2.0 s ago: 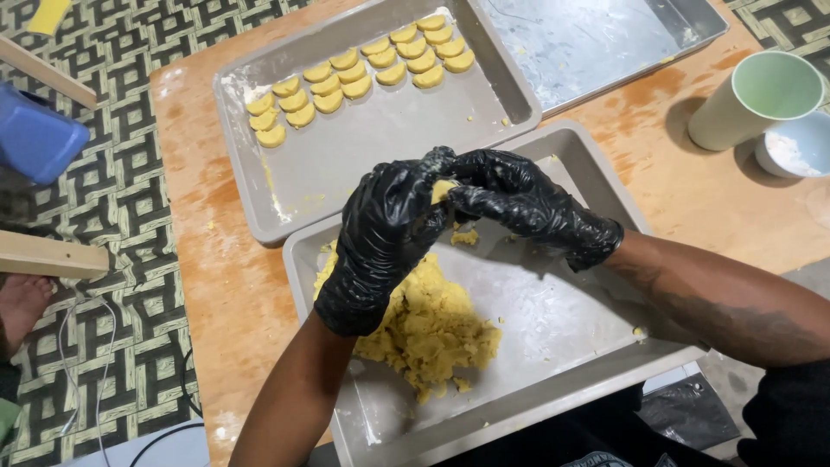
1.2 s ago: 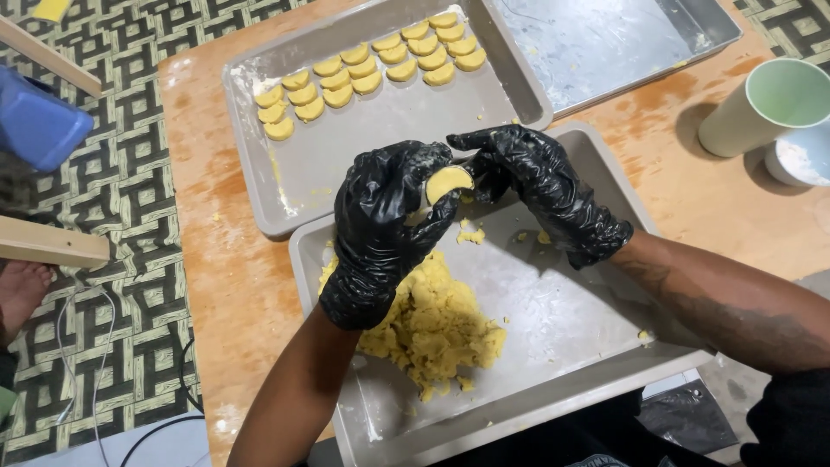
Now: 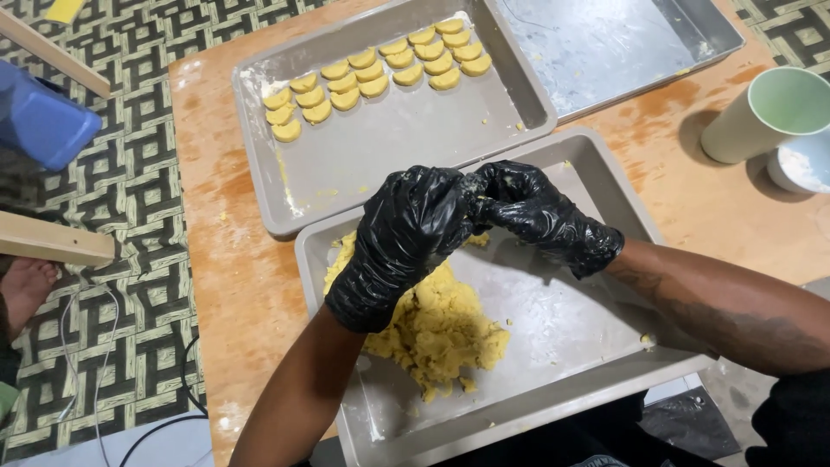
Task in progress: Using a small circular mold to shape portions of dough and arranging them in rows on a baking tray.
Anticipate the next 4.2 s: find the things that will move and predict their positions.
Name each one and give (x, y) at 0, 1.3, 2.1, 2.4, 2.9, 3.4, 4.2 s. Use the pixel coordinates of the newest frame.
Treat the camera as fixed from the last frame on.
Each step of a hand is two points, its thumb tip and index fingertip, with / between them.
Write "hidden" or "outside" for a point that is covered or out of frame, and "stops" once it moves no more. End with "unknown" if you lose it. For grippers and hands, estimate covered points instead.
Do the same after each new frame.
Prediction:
small metal crescent mold: (472, 195) (467, 195) (460, 201) (458, 203) (451, 188) (434, 162) (384, 136)
crescent-shaped dough piece: hidden hidden hidden (458, 204) (457, 199) (456, 194) (479, 161)
left hand: (478, 194)/(458, 174) (483, 209)/(459, 198) (465, 223)/(448, 207) (452, 211)/(443, 180) (459, 197)/(447, 168) (440, 170)/(425, 142) (386, 144)/(368, 121)
right hand: (461, 202)/(463, 200) (463, 211)/(459, 214) (462, 211)/(454, 211) (458, 207)/(443, 202) (458, 214)/(436, 203) (463, 215)/(426, 189) (483, 153)/(473, 147)

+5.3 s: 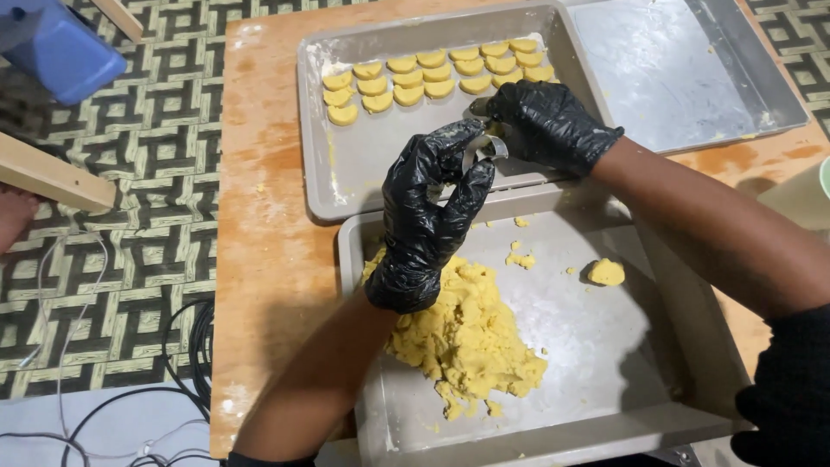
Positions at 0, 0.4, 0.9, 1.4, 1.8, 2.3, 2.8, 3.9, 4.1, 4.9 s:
small metal crescent mold: (486, 150) (489, 152) (494, 151) (493, 150) (494, 149) (492, 154) (490, 152) (334, 122) (338, 136) (342, 156)
crescent-shaped dough piece: (494, 128) (512, 153) (500, 126) (476, 108) (489, 107) stops
small lump of yellow dough: (606, 272) (606, 272) (606, 272) (606, 272) (606, 272) (606, 272) (606, 272) (544, 273) (534, 274) (522, 281)
left hand: (481, 161)/(476, 133) (490, 160)/(480, 131) (491, 162)/(485, 133) (488, 161)/(483, 132) (490, 159)/(484, 133) (495, 162)/(486, 142) (492, 162)/(482, 135) (314, 112)/(332, 95) (328, 124)/(340, 122) (292, 141)/(303, 176)
right hand: (493, 139)/(473, 107) (517, 152)/(516, 130) (503, 131)/(502, 105) (469, 110)/(491, 102) (510, 103)/(493, 69) (462, 176)/(456, 143) (561, 203)/(538, 184) (527, 301)/(527, 236) (515, 287)/(500, 239) (519, 288)/(510, 260)

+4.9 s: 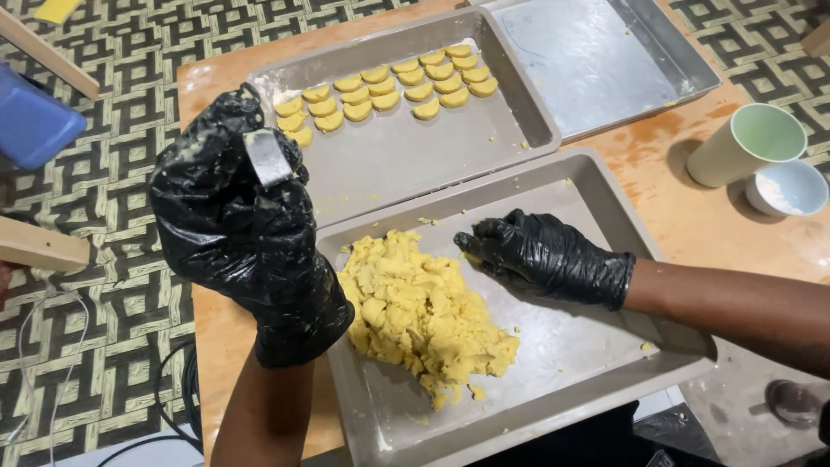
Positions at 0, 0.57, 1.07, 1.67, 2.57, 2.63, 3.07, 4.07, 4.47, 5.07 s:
small metal crescent mold: (268, 158) (276, 163) (259, 176) (295, 168) (393, 204) (394, 204) (398, 205) stops
small lump of yellow dough: (473, 257) hidden hidden (504, 259) (517, 250) (500, 230) (558, 208) (541, 214) (558, 221) (562, 193)
left hand: (218, 150)/(236, 181) (249, 135)/(243, 133) (273, 177)/(258, 197) (302, 173)/(276, 163) (398, 216)/(380, 180) (399, 216)/(381, 181) (400, 217)/(387, 184) (395, 208)/(383, 183) stops
right hand: (477, 266)/(462, 240) (492, 288)/(493, 281) (490, 374)/(458, 271) (493, 275)/(478, 259) (513, 230)/(505, 225) (497, 240)/(473, 201) (528, 176)/(508, 180) (521, 204)/(503, 193) (538, 205)/(523, 187) (493, 220)/(489, 219)

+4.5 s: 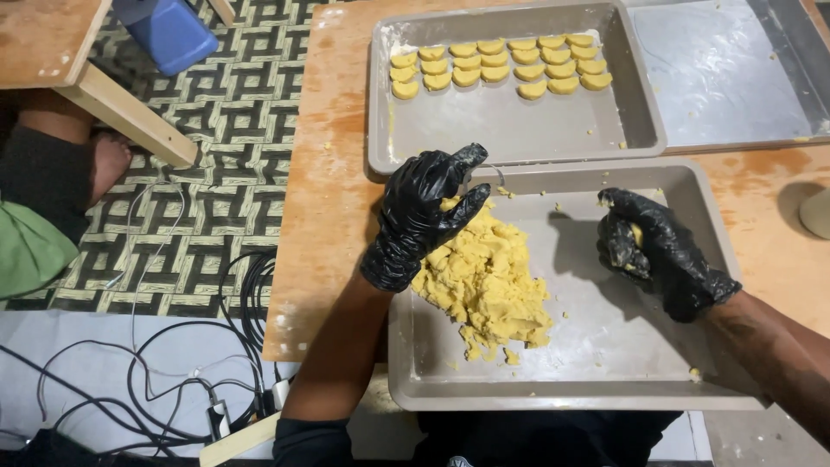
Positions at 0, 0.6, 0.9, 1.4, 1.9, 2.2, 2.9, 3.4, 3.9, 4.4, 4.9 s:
small lump of yellow dough: (634, 235) (651, 204) (644, 220) (577, 231) (629, 204) (642, 233) (650, 213) (607, 219) (567, 224) (627, 222) (631, 281)
left hand: (479, 178)/(478, 151) (480, 179)/(479, 151) (486, 178)/(486, 151) (490, 190)/(486, 154) (486, 184)/(485, 156) (489, 189)/(488, 158) (494, 193)/(492, 159) (494, 193)/(493, 159) (494, 194)/(494, 159) (492, 194)/(494, 161) (488, 197)/(490, 165)
right hand: (617, 214)/(606, 194) (569, 214)/(563, 214) (636, 187)/(621, 190) (585, 231)/(568, 214) (666, 187)/(600, 150) (618, 189)/(602, 187) (660, 158)/(648, 200) (621, 193)/(603, 199) (550, 225)/(544, 200) (599, 206)/(578, 219) (589, 209)/(565, 246)

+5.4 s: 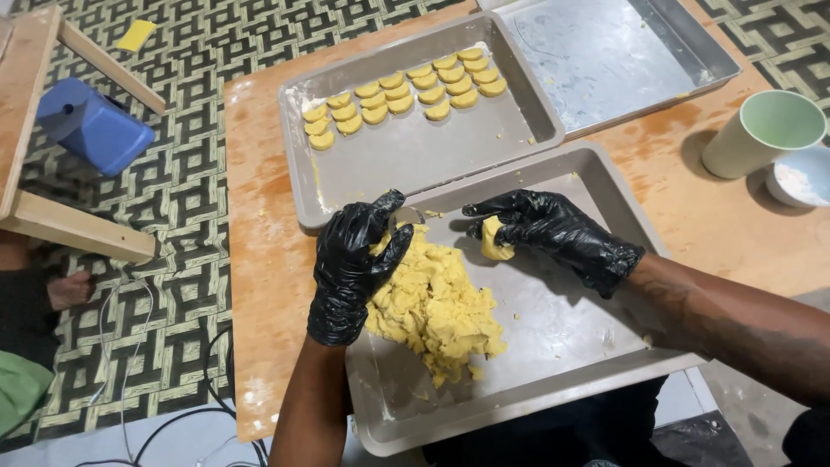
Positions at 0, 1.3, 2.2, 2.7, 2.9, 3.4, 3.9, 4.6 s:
small lump of yellow dough: (495, 239) (506, 216) (534, 228) (489, 238) (485, 239) (539, 224) (501, 223) (512, 228)
right hand: (485, 231)/(467, 206) (493, 213)/(479, 192) (514, 196)/(504, 213) (485, 250)/(467, 228) (482, 246)/(468, 228) (521, 197)/(506, 215) (495, 214)/(482, 210) (511, 211)/(495, 201)

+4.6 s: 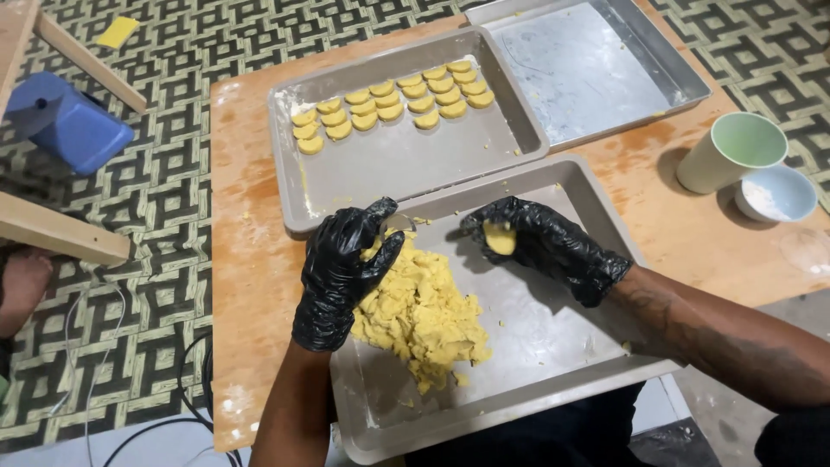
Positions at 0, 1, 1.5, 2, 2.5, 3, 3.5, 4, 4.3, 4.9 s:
small lump of yellow dough: (499, 237) (525, 233) (537, 210) (531, 220) (535, 208) (532, 208) (529, 207) (536, 230) (494, 214) (510, 213)
right hand: (499, 220)/(483, 210) (501, 211)/(497, 213) (524, 195)/(509, 196) (508, 192)/(517, 215) (521, 193)/(510, 194) (517, 183)/(519, 209) (516, 184)/(486, 207) (515, 178)/(509, 210) (500, 210)/(475, 205) (506, 204)/(494, 208)

